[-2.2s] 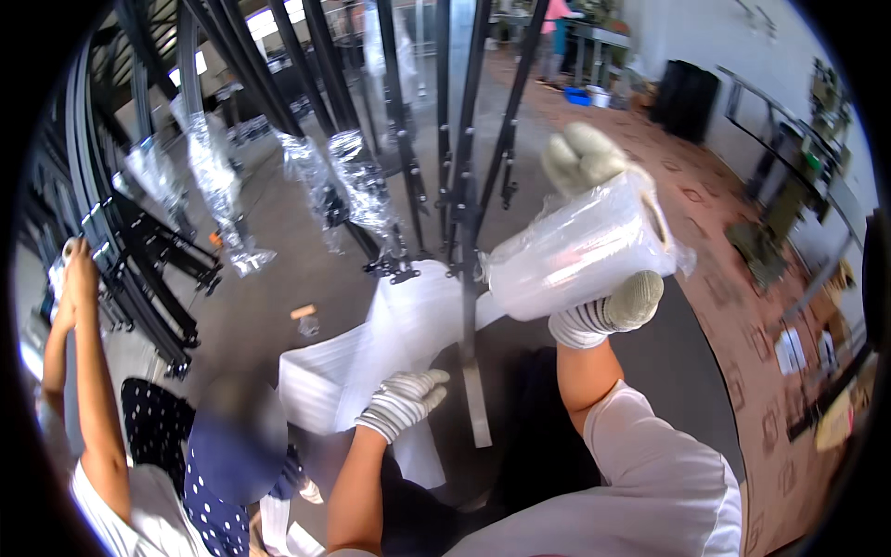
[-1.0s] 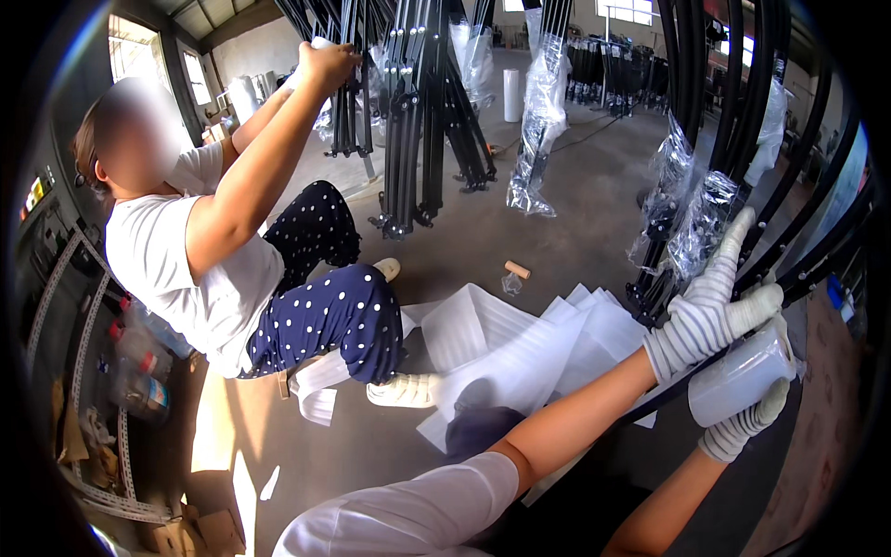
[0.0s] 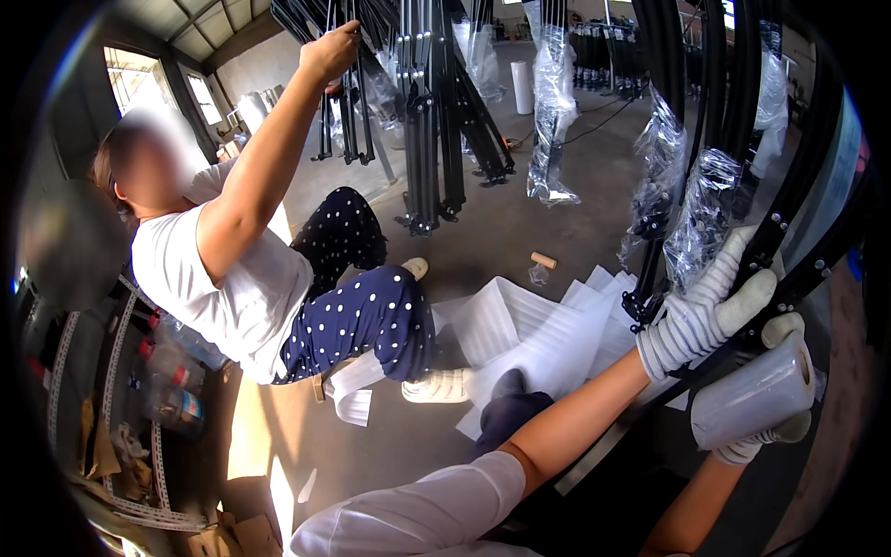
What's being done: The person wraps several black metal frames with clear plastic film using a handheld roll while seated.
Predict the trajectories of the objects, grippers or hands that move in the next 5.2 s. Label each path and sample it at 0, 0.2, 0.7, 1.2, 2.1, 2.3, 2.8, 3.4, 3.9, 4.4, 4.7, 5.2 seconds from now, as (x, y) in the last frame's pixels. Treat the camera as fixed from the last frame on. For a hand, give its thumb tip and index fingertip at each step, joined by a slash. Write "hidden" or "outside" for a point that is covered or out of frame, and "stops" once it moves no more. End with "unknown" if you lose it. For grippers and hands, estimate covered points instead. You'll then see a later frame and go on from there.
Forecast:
roll of clear plastic film: (752, 394) (755, 393) (758, 372) (733, 453) (718, 465) (692, 426) (727, 399) (718, 409) (727, 412) (770, 382) (718, 351) (716, 354)
bundle of black metal frames: (787, 237) (774, 250) (774, 263) (767, 254) (777, 301) (779, 290) (762, 282) (785, 268) stops
left hand: (768, 283)/(767, 229) (733, 277)/(735, 233) (732, 337)/(740, 248) (718, 306)/(728, 259) (740, 352)/(758, 311) (733, 346)/(753, 311) (705, 346)/(730, 276) (732, 363)/(731, 355) (720, 315)/(722, 319) (734, 280)/(738, 279) (735, 296)/(740, 288) (708, 272)/(709, 264)
right hand: (809, 429)/(771, 340) (814, 404)/(776, 344) (820, 381)/(767, 289) (693, 484)/(757, 402) (759, 479)/(771, 393) (735, 440)/(737, 364) (790, 421)/(754, 348) (761, 415)/(749, 373) (770, 411)/(752, 373) (773, 382)/(787, 332) (697, 372)/(733, 322) (683, 376)/(728, 323)

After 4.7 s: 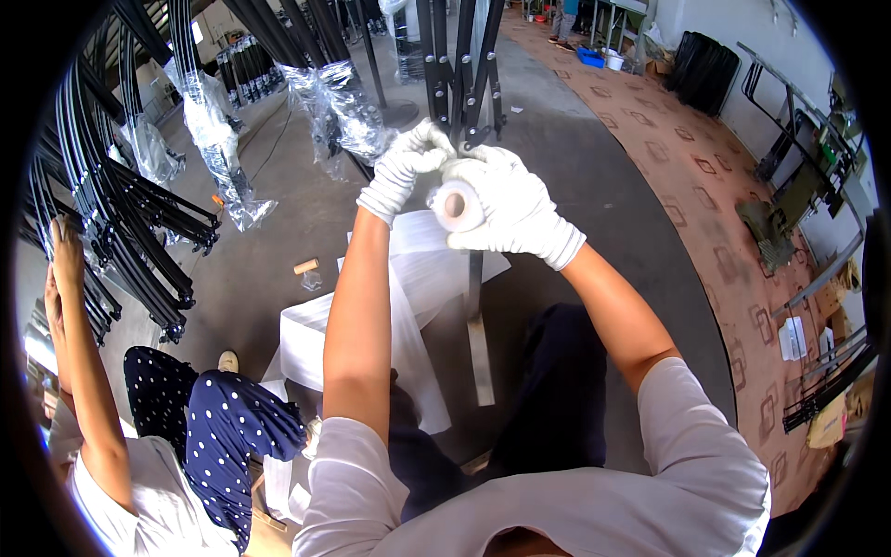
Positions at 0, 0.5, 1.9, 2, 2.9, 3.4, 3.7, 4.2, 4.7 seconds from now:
roll of clear plastic film: (458, 206) (454, 209) (484, 215) (490, 221) (528, 167) (502, 113) (523, 115) (529, 63) hidden
bundle of black metal frames: (459, 84) (443, 102) (454, 125) (458, 131) (490, 123) (441, 83) (450, 93) (449, 88) (426, 76)
left hand: (445, 158)/(446, 149) (403, 161)/(401, 154) (405, 191)/(390, 195) (408, 190)/(395, 197) (428, 176)/(403, 185) (376, 130)/(363, 134) (392, 109)/(375, 93) (385, 62)/(370, 55) (393, 63)/(384, 67)
right hand: (457, 235)/(452, 176) (441, 248)/(444, 181) (458, 220)/(480, 167) (470, 218)/(492, 171) (524, 166)/(512, 114) (484, 112)/(481, 59) (508, 112)/(508, 53) (519, 61)/(511, 2) (430, 30)/(408, 3)

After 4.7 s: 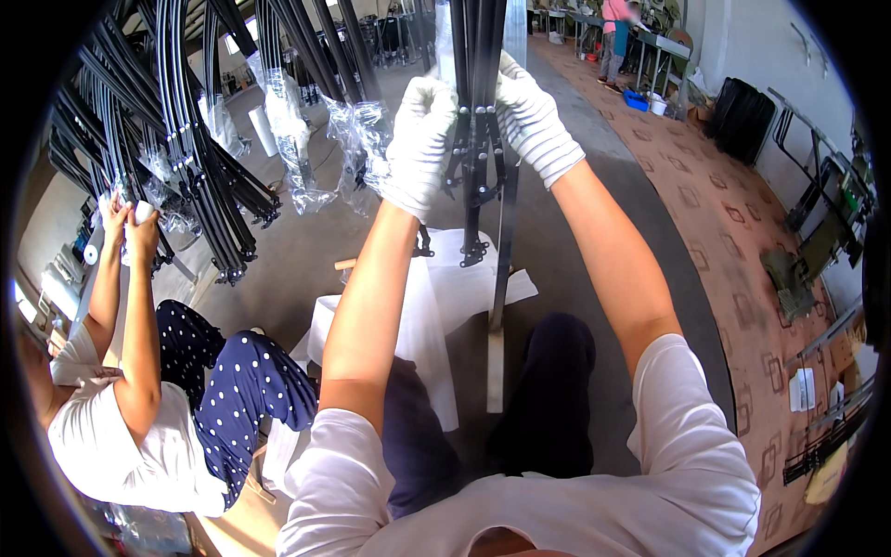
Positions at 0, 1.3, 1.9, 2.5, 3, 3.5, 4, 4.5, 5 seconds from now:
roll of clear plastic film: hidden (452, 122) (407, 162) (538, 147) (567, 161) (592, 145) (542, 94) (586, 145) (496, 251)
bundle of black metal frames: (477, 111) (502, 117) (492, 121) (494, 73) (497, 119) (496, 130) (487, 123) (472, 130) (473, 128)
left hand: (454, 98)/(447, 100) (462, 117)/(470, 93) (404, 154)/(427, 120) (557, 180)/(510, 109) (510, 97)/(512, 68) (513, 103)/(499, 88) (496, 137)/(494, 75) (452, 101)/(458, 75) (494, 131)/(497, 106)
right hand: (482, 77)/(468, 51) (475, 161)/(490, 125) (470, 160)/(492, 125) (547, 160)/(537, 129) (579, 166)/(555, 129) (581, 133)/(584, 109) (515, 91)/(536, 66) (589, 152)/(569, 111) (432, 296)/(504, 208)

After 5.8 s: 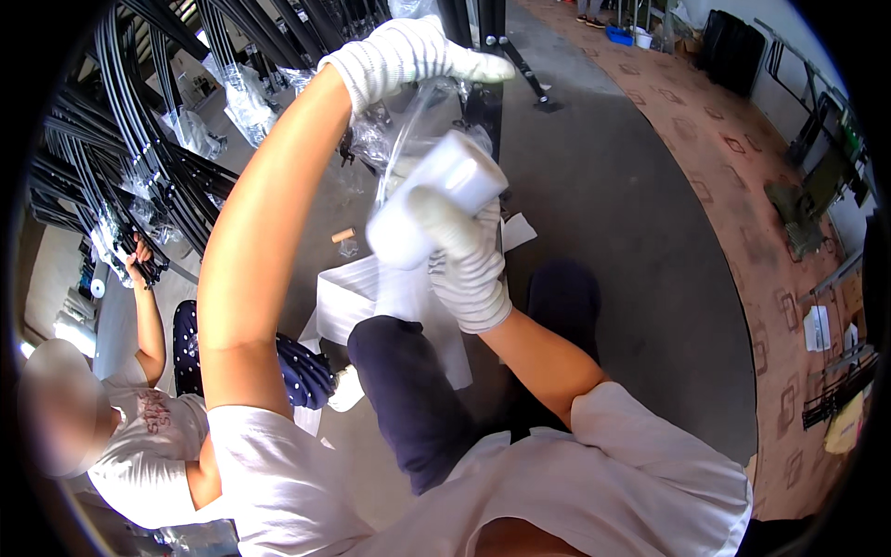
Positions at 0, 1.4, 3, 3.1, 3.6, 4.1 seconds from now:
roll of clear plastic film: (437, 199) (554, 80) (537, 65) (543, 62) (618, 66) (501, 74)
bundle of black metal frames: (477, 84) (442, 94) outside outside (476, 52) (446, 74)
left hand: (498, 80)/(493, 61) (430, 143)/(439, 64) (527, 113)/(474, 28) (523, 105)/(480, 32) (460, 66)/(480, 62) (463, 130)/(458, 76)
right hand: (414, 202)/(428, 168) (501, 93)/(567, 70) (535, 82)/(516, 39) (548, 77)/(520, 39) (621, 55)/(596, 38) (483, 70)/(478, 44)

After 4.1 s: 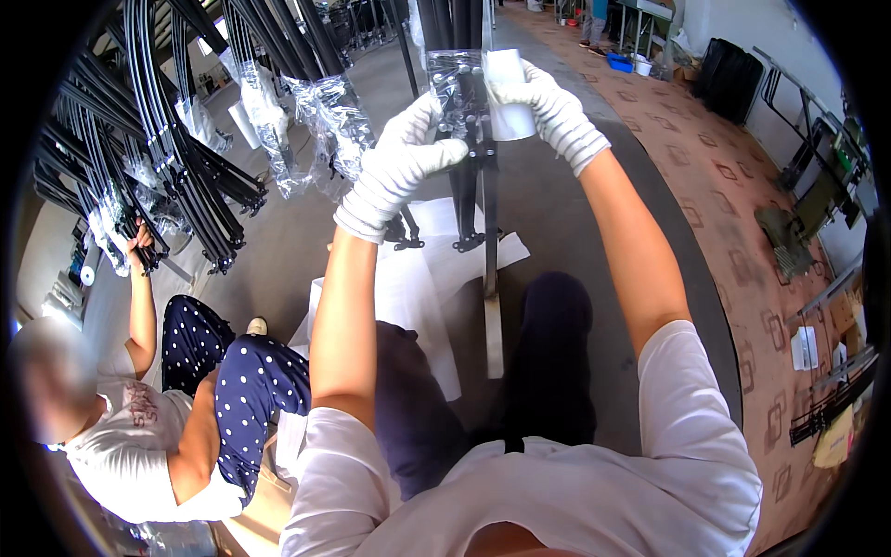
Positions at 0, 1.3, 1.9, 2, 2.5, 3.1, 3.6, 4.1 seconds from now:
roll of clear plastic film: (508, 95) (402, 128) (466, 229) (496, 242) (571, 265) (481, 203) (410, 162) (414, 166)
bundle of black metal frames: (461, 91) (476, 104) (473, 97) (478, 101) (529, 96) (501, 109) (498, 106) (500, 102)
left hand: (474, 143)/(471, 94) (446, 140)/(363, 102) (498, 266)/(446, 197) (516, 280)/(466, 201) (495, 178)/(476, 129) (483, 136)/(480, 122) (456, 186)/(340, 160) (461, 194)/(382, 170)
right hand: (492, 90)/(488, 65) (451, 102)/(431, 93) (472, 151)/(461, 128) (476, 150)/(470, 124) (537, 311)/(559, 222) (483, 126)/(483, 102) (457, 122)/(422, 120) (441, 142)/(415, 139)

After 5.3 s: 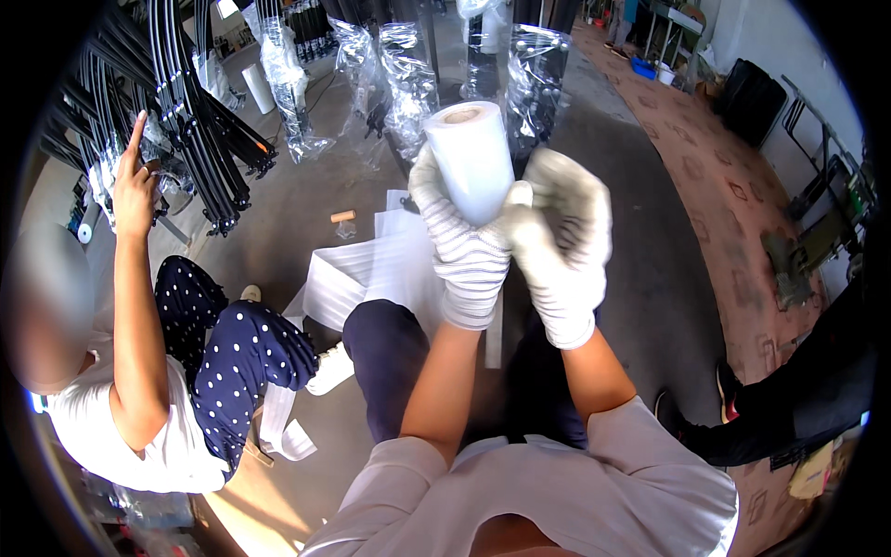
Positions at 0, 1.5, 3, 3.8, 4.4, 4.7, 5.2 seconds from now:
roll of clear plastic film: (471, 160) (494, 138) (469, 112) (388, 132) (335, 150) (366, 175) (518, 133)
bundle of black metal frames: (536, 84) (536, 84) (536, 84) outside (444, 72) (450, 76) (497, 53)
bundle of black metal frames with film-wrapped ends: (390, 77) (424, 84) (406, 93) outside (422, 65) (434, 74) (457, 56)
left hand: (527, 189)/(435, 142) (376, 60)/(400, 62) (420, 108)/(426, 89) (446, 117)/(436, 94) (308, 148)/(368, 118) (333, 178)/(380, 132) (540, 164)/(487, 104)
right hand: (509, 215)/(554, 158) (467, 161)/(491, 124) (483, 141)/(466, 121) outside outside outside (542, 68)/(536, 26)

